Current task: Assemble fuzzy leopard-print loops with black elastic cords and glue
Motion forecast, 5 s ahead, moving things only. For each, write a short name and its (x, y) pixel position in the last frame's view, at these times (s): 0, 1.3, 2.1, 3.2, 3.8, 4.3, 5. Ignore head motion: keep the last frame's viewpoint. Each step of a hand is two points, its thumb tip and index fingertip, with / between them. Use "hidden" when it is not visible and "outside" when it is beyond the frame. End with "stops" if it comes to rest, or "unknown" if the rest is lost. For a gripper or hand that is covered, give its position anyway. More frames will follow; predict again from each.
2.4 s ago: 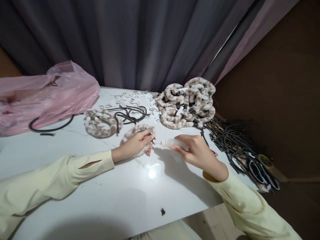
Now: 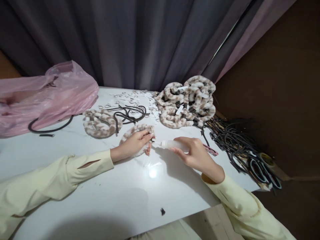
small translucent glue bottle: (174, 145) (199, 127) stops
red-handled thread snips: (209, 149) (206, 146) (172, 130) (162, 138) (165, 136) (162, 137) (158, 138)
left hand: (157, 134)/(153, 140) (157, 135)/(154, 140) (149, 127)/(152, 131) (151, 129)/(153, 132) (148, 128)/(151, 131) (148, 128)/(153, 130) (150, 128)/(152, 135)
right hand: (172, 146)/(173, 146) (198, 137)/(201, 135) (166, 133)/(169, 134) (159, 140)/(160, 143) (162, 139)/(163, 140) (159, 139)/(161, 141) (158, 141)/(157, 140)

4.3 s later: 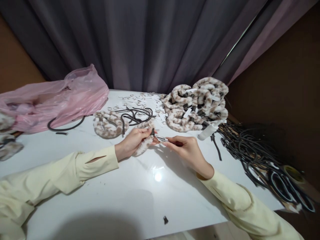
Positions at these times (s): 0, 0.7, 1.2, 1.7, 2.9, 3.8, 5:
red-handled thread snips: (167, 141) (163, 141) (161, 139) (158, 138) (162, 140) (162, 139) (157, 138)
left hand: (153, 130)/(158, 133) (155, 131)/(157, 137) (153, 127)/(154, 133) (154, 125)/(154, 131) (151, 127)/(154, 131) (155, 128)/(153, 133) (153, 125)/(151, 130)
right hand: (164, 143)/(166, 145) (163, 144)/(162, 144) (159, 141)/(160, 143) (155, 139)/(156, 142) (159, 140)/(161, 146) (161, 141)/(164, 145) (156, 140)/(156, 141)

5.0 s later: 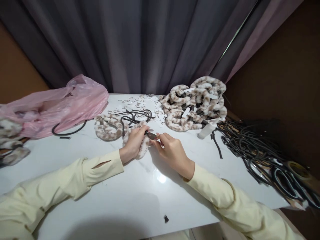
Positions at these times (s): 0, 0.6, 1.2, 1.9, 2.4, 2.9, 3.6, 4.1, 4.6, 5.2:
fuzzy leopard-print loop with black cord wrap: (137, 140) (137, 138) (138, 137) (138, 139) (138, 140) (139, 140) (139, 138) (142, 148) (145, 147) (152, 150)
red-handled thread snips: (156, 138) (157, 137) (158, 138) (162, 139) (165, 140) (166, 139) (174, 135) (173, 142) (183, 143) (183, 143)
left hand: (151, 126)/(150, 131) (149, 123)/(144, 131) (144, 124)/(142, 133) (151, 121)/(149, 133) (150, 122)/(149, 133) (152, 122)/(152, 134) (151, 117)/(162, 132) (155, 120)/(166, 147) (167, 137)/(165, 155) (142, 158)/(155, 155)
right hand: (155, 140)/(155, 141) (155, 139)/(157, 142) (154, 140)/(157, 144) (156, 142)/(160, 145) (158, 141)/(164, 146) (159, 140)/(165, 145) (170, 137)/(174, 140) (169, 141)/(170, 136) (158, 149)/(157, 148) (156, 152)/(153, 144)

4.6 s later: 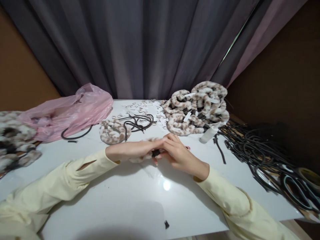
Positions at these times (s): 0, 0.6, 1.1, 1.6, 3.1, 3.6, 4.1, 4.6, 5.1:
fuzzy leopard-print loop with black cord wrap: (146, 151) (152, 154) (154, 151) (161, 152) (137, 151) (136, 151) (136, 150) stops
red-handled thread snips: (182, 147) (182, 147) (182, 147) (182, 147) (172, 140) (161, 154) (159, 155) (157, 153) (155, 151)
left hand: (166, 142)/(165, 159) (142, 161)/(155, 159) (143, 165)/(149, 171) (144, 166)/(149, 165) (148, 142)/(153, 145) (148, 143)/(152, 142) (149, 143)/(150, 145) (150, 141)/(152, 144) (148, 139)/(149, 145)
right hand: (159, 153)/(157, 153) (156, 156)/(153, 149) (165, 158)/(159, 163) (164, 159)/(161, 168) (173, 139)/(170, 138) (160, 156)/(161, 158) (158, 157)/(160, 159) (158, 156)/(156, 155) (154, 153)/(152, 151)

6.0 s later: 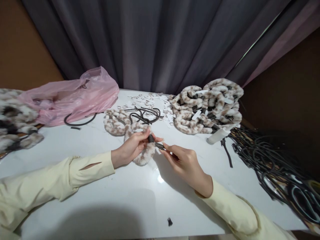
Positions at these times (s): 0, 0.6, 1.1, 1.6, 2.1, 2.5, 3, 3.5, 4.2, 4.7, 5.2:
fuzzy leopard-print loop with black cord wrap: (140, 143) (141, 144) (141, 144) (141, 145) (141, 144) (141, 144) (140, 144) (136, 145) (148, 148) (155, 149) (157, 149)
red-handled thread snips: (166, 149) (169, 150) (167, 151) (164, 148) (166, 149) (164, 149) (163, 148) (188, 151) (195, 153) stops
left hand: (152, 129)/(155, 137) (154, 132)/(155, 137) (155, 134)/(157, 139) (158, 134)/(158, 140) (157, 134)/(158, 140) (160, 135)/(161, 143) (155, 132)/(155, 136) (150, 124)/(156, 134) (149, 147)/(162, 137) (149, 145)/(157, 134) (150, 153)/(161, 152)
right hand: (164, 151)/(164, 153) (164, 152)/(164, 155) (164, 151)/(162, 153) (164, 150)/(161, 151) (164, 150)/(165, 155) (163, 150)/(162, 154) (162, 148)/(160, 149) (185, 151)/(184, 148) (153, 150)/(153, 145) (161, 149)/(158, 149) (166, 156)/(161, 160)

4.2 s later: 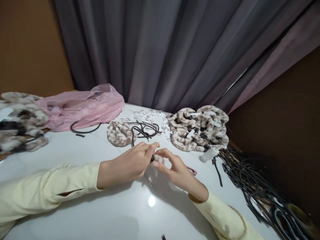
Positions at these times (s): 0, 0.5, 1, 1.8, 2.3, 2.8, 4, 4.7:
fuzzy leopard-print loop with black cord wrap: (149, 160) (154, 161) (157, 161) (163, 159) (161, 165) (161, 172) (153, 162) (150, 158)
red-handled thread snips: (188, 169) (188, 169) (188, 169) (188, 169) (188, 169) (188, 169) (181, 162) (169, 164)
left hand: (149, 159)/(161, 151) (149, 157)/(158, 148) (152, 164)/(161, 164) (150, 159)/(169, 157) (156, 165)/(165, 159) (154, 138)/(152, 143) (163, 156)/(170, 161) (163, 151)/(171, 144)
right hand: (154, 162)/(153, 158) (161, 161)/(157, 162) (166, 167)/(160, 171) (168, 167)/(164, 173) (166, 154)/(169, 170) (167, 155)/(172, 171) (183, 163)/(181, 166) (167, 168)/(163, 158)

